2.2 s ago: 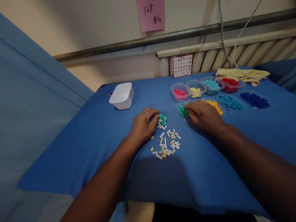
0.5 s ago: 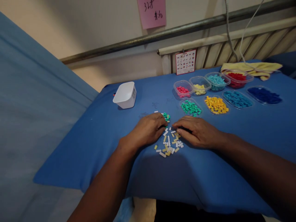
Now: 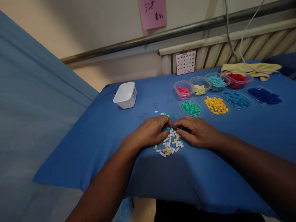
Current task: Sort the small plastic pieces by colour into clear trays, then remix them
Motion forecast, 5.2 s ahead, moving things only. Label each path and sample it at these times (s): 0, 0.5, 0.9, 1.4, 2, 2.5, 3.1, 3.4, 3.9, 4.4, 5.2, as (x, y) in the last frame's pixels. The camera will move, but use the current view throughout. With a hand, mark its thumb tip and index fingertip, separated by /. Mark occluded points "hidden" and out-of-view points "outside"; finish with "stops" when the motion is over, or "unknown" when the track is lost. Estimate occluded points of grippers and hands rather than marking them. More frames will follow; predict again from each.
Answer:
left hand: (169, 131)/(171, 128) (168, 117)/(167, 113) (158, 121)/(161, 121) (167, 118)/(166, 118) (164, 122)/(168, 121) (177, 123)/(173, 121) (161, 113)/(163, 111) (163, 117)/(162, 115) (162, 116)/(161, 114) (159, 120)/(162, 116) (168, 122)/(170, 119)
right hand: (178, 132)/(173, 129) (185, 117)/(181, 117) (195, 108)/(190, 105) (182, 121)/(177, 121) (179, 125)/(176, 125) (178, 123)/(174, 122) (191, 110)/(187, 109) (194, 106)/(189, 104) (182, 122)/(177, 123) (182, 123)/(177, 124) (178, 125)/(174, 121)

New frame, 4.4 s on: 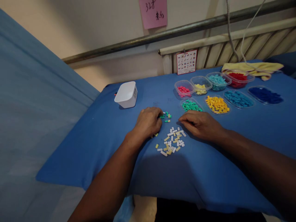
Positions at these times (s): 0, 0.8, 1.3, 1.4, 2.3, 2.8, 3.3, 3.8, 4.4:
left hand: (159, 119)/(163, 116) (168, 121)/(171, 118) (179, 121)/(176, 119) (179, 121)/(175, 118) (179, 118)/(176, 114) (162, 113)/(165, 110) (168, 120)/(172, 116) (164, 123)/(169, 122) (166, 125)/(169, 124)
right hand: (182, 122)/(178, 124) (179, 124)/(174, 120) (179, 123)/(178, 123) (179, 124)/(179, 123) (179, 122)/(179, 120) (196, 104)/(194, 101) (195, 103)/(192, 100) (197, 103)/(192, 100) (179, 124)/(168, 122)

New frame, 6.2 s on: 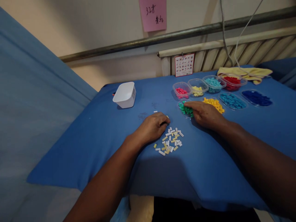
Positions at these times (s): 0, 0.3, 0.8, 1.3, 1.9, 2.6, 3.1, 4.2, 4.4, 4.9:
left hand: (165, 124)/(170, 125) (166, 124)/(171, 125) (177, 123)/(174, 119) (177, 124)/(174, 120) (175, 125)/(175, 120) (177, 122)/(174, 118) (169, 114)/(168, 113) (149, 110)/(149, 111) (149, 117)/(149, 119) (158, 112)/(157, 107)
right hand: (193, 111)/(183, 106) (194, 112)/(186, 111) (177, 124)/(172, 121) (177, 125)/(174, 123) (195, 105)/(191, 103) (178, 123)/(175, 123) (192, 109)/(189, 106) (190, 108)/(184, 105) (192, 107)/(186, 104) (188, 120)/(187, 120)

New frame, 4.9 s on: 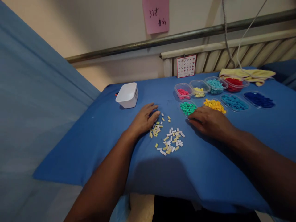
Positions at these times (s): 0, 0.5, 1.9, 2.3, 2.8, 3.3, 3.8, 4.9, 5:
pile of white and pale yellow plastic pieces: (171, 141) (170, 140) (178, 125) (175, 126) (171, 127) (167, 127) (169, 128) (171, 126) (167, 121)
left hand: (159, 112)/(158, 108) (170, 114)/(177, 114) (180, 128)/(176, 120) (182, 131)/(173, 117) (174, 119)/(173, 120) (168, 109)/(168, 109) (169, 115)/(170, 115) (170, 125)/(170, 107) (171, 127)/(169, 106)
right hand: (189, 120)/(188, 120) (188, 121)/(184, 120) (185, 117)/(177, 115) (185, 116)/(178, 113) (185, 116)/(179, 114) (185, 118)/(180, 118) (198, 107)/(195, 109) (185, 124)/(181, 116) (183, 129)/(180, 109)

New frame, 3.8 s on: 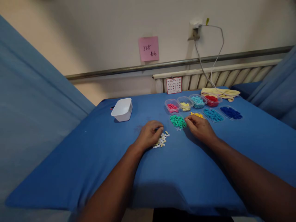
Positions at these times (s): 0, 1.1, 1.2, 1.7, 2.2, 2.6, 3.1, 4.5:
pile of white and pale yellow plastic pieces: (162, 140) (164, 138) (159, 133) (159, 133) (159, 133) (159, 133) (161, 138) (163, 138)
left hand: (162, 128)/(163, 128) (163, 136)/(163, 121) (164, 139)/(161, 119) (166, 144)/(159, 123) (167, 144)/(156, 123) (166, 143)/(157, 123) (158, 134)/(158, 128) (172, 135)/(172, 131)
right hand: (187, 120)/(185, 121) (176, 135)/(172, 128) (174, 140)/(171, 122) (173, 142)/(173, 120) (174, 139)/(176, 116) (174, 141)/(174, 119) (172, 140)/(174, 142) (174, 127)/(182, 116)

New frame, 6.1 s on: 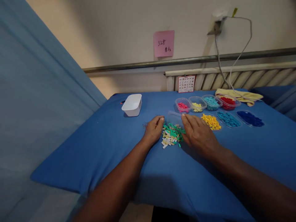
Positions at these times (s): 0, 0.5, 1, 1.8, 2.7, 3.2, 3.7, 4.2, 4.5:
shallow clear plastic tray: (176, 121) (171, 122) (191, 121) (192, 124) stops
small clear plastic tub: (183, 105) (183, 105) (183, 105) (179, 107) (175, 108) (178, 103) stops
pile of white and pale yellow plastic pieces: (168, 139) (168, 139) (168, 139) (168, 139) (168, 139) (168, 140) (169, 131) (170, 136) (171, 136)
pile of green plastic pieces: (175, 131) (177, 138) stops
pile of pink plastic pieces: (183, 107) (183, 107) (183, 107) (179, 108) (169, 134) (171, 126) (172, 126) (172, 129) (174, 128)
left hand: (164, 119)/(166, 118) (164, 119)/(165, 118) (175, 128)/(173, 119) (165, 126)/(168, 124) (168, 124)/(167, 118) (170, 132)/(175, 127) (179, 139)/(179, 127) (176, 135)/(174, 122) (176, 135)/(175, 125)
right hand: (183, 131)/(178, 115) (184, 135)/(178, 118) (199, 122)/(199, 116) (182, 112)/(184, 113) (181, 116)/(181, 118) (198, 113)/(199, 107) (226, 122)/(236, 117) (226, 121)/(234, 116) (207, 125)/(212, 121)

